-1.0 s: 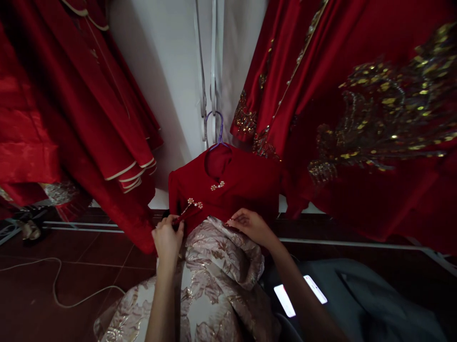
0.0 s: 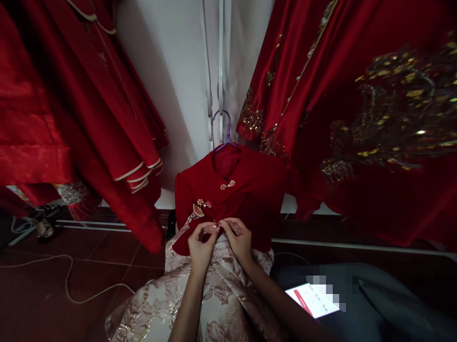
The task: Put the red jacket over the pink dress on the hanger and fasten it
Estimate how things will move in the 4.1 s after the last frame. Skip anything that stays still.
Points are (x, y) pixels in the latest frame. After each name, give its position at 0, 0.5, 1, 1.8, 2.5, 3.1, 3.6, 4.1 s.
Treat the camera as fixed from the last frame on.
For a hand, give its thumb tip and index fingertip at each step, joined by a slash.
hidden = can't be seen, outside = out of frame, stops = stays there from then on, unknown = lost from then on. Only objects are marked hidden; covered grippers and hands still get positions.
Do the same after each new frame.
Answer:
right hand: (224, 223)/(224, 223) (224, 226)/(226, 226) (224, 227)/(225, 226) (224, 227)/(225, 225) (224, 229)/(226, 225) (229, 228)/(231, 224) (229, 228)/(231, 225) (228, 232)/(230, 229)

